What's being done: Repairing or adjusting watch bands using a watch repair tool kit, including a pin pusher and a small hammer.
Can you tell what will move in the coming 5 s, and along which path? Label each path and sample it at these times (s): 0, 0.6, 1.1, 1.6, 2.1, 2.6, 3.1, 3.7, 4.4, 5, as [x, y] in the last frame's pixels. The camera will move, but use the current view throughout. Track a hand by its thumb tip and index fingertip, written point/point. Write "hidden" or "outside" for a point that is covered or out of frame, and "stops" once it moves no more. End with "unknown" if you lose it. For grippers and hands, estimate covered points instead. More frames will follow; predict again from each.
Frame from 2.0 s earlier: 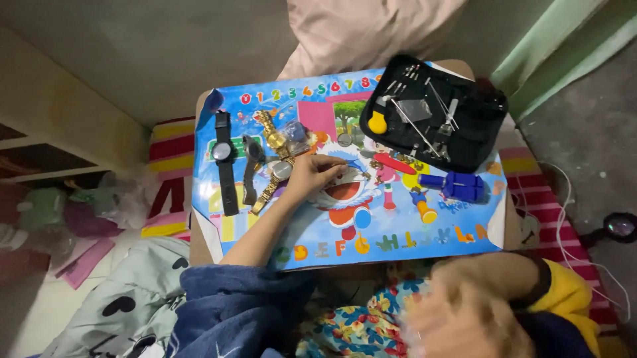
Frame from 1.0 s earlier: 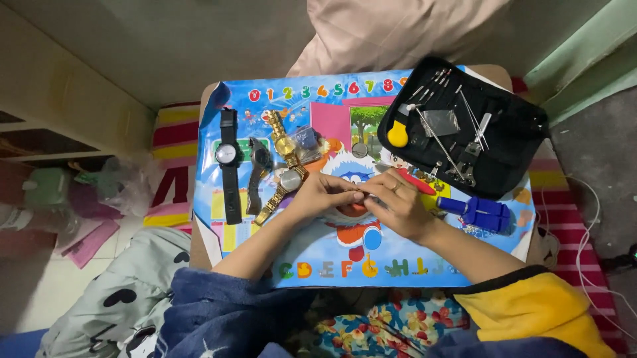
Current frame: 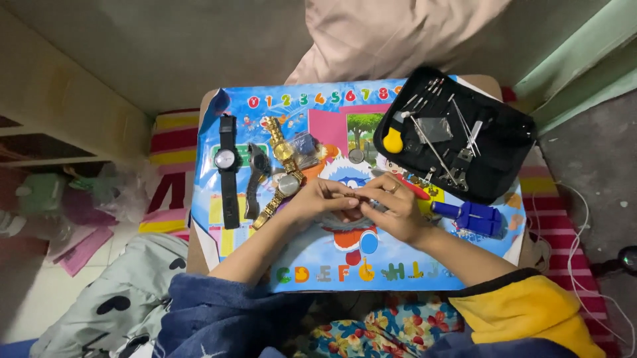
thin metal pin pusher: hidden hidden hidden hidden hidden hidden [380, 195] [370, 202] [373, 205] [376, 201]
left hand: [354, 204]/[358, 197] [353, 198]/[353, 191] [350, 188]/[348, 182] [349, 189]/[348, 182] [350, 189]/[349, 184] [352, 191]/[352, 187] [351, 193]/[352, 187] [351, 194]/[351, 189] [350, 196]/[352, 190] [355, 203]/[358, 196]
right hand: [360, 200]/[353, 195] [359, 198]/[352, 190] [369, 183]/[364, 180] [364, 180]/[365, 182] [364, 181]/[367, 184] [369, 179]/[371, 182] [372, 181]/[375, 189] [362, 192]/[361, 197] [362, 192]/[357, 192] [365, 191]/[365, 191]

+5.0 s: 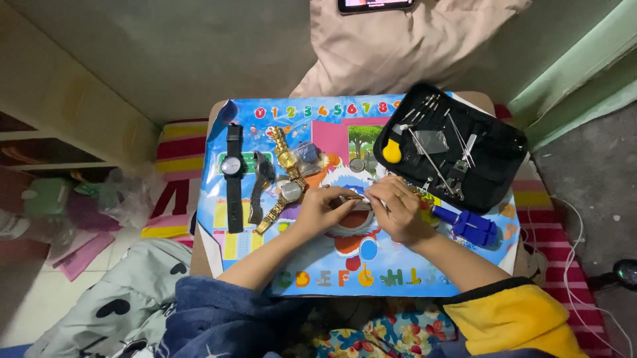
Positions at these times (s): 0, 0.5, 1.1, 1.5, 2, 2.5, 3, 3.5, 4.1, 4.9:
thin metal pin pusher: [375, 201] [369, 197] [361, 198] [362, 200] [363, 201] [364, 203] [365, 204] [369, 206] [366, 213] [364, 202]
right hand: [365, 192]/[364, 191] [370, 189]/[366, 191] [365, 195]/[359, 200] [366, 195]/[360, 200] [365, 196]/[356, 201] [361, 199]/[352, 197] [358, 208]/[351, 198] [359, 203]/[355, 195] [354, 207]/[352, 205] [356, 203]/[353, 196]

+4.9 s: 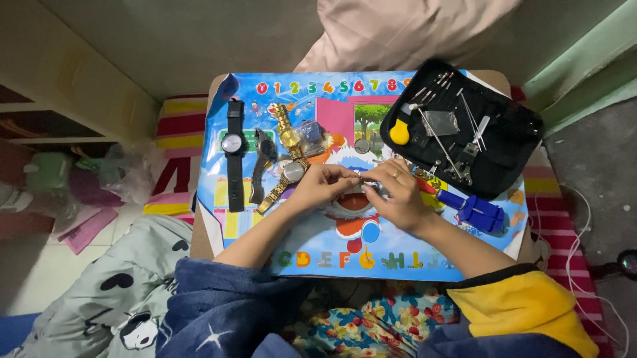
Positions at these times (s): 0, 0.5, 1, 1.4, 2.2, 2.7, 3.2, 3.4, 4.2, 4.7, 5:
small metal hammer: [438, 137] [438, 137] [438, 137] [438, 137] [438, 137] [435, 142] [415, 126] [383, 204] stops
small metal watch band piece: [362, 180] [362, 183] [353, 183] [358, 191] [357, 192] [357, 192] [355, 185] stops
left hand: [353, 183]/[357, 180] [356, 185]/[360, 183] [353, 192]/[354, 186] stops
right hand: [363, 184]/[360, 177] [362, 184]/[360, 176] [362, 186]/[360, 180] [418, 179]/[420, 171] [452, 206]/[450, 192] [443, 164]/[450, 159] [436, 147]/[430, 135] [408, 204]/[400, 196] [404, 219]/[400, 214] stops

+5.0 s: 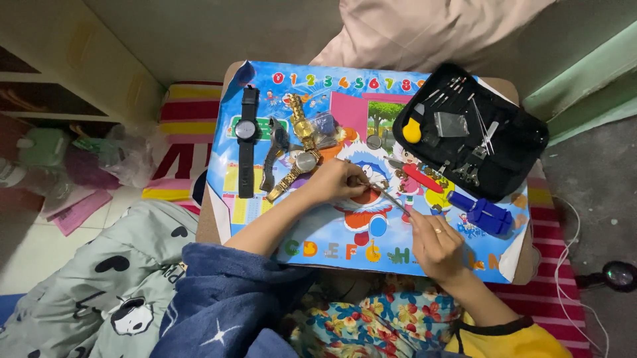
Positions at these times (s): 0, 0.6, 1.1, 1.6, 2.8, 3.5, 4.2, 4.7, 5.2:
small metal hammer: [397, 202] [440, 156] [451, 137] stops
small metal watch band piece: [366, 183] [370, 175] [363, 168] [358, 170] [365, 176] [360, 169] [361, 173] [361, 173] [357, 169]
left hand: [362, 191]/[364, 184] [362, 176]/[359, 174] [356, 160]/[352, 165] [352, 157]/[352, 168] [360, 159]/[360, 164] [360, 158]/[360, 161] [362, 161]/[361, 166] [366, 165]/[364, 170] [363, 167]/[360, 164]
right hand: [414, 215]/[411, 209] [455, 183]/[448, 177] [419, 163]/[413, 159] [386, 164]/[380, 164] [392, 148]/[388, 152] [376, 175]/[371, 169] [377, 175]/[372, 169] [377, 177]/[370, 173] [379, 174]/[375, 165]

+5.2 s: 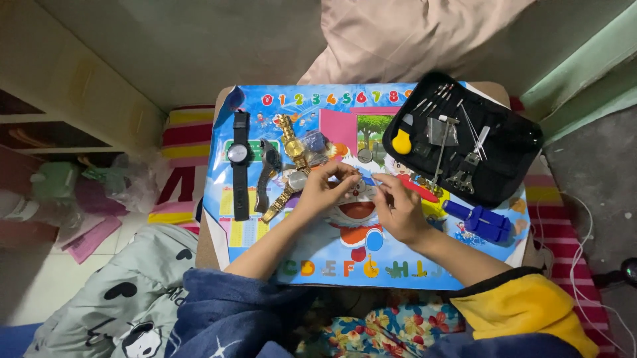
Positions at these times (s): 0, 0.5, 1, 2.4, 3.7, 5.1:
small metal watch band piece: [353, 182] [358, 186] [361, 187] [366, 187] [365, 189] [362, 192]
left hand: [360, 180]/[356, 177] [359, 191]/[362, 184] [359, 191]/[361, 187] [366, 186]/[368, 185] [362, 187]/[365, 184] [363, 194]/[365, 190]
right hand: [376, 187]/[370, 178] [370, 183]/[365, 183] [369, 185]/[368, 184] [368, 185]/[371, 179] [368, 189]/[367, 183] [366, 194]/[361, 188]

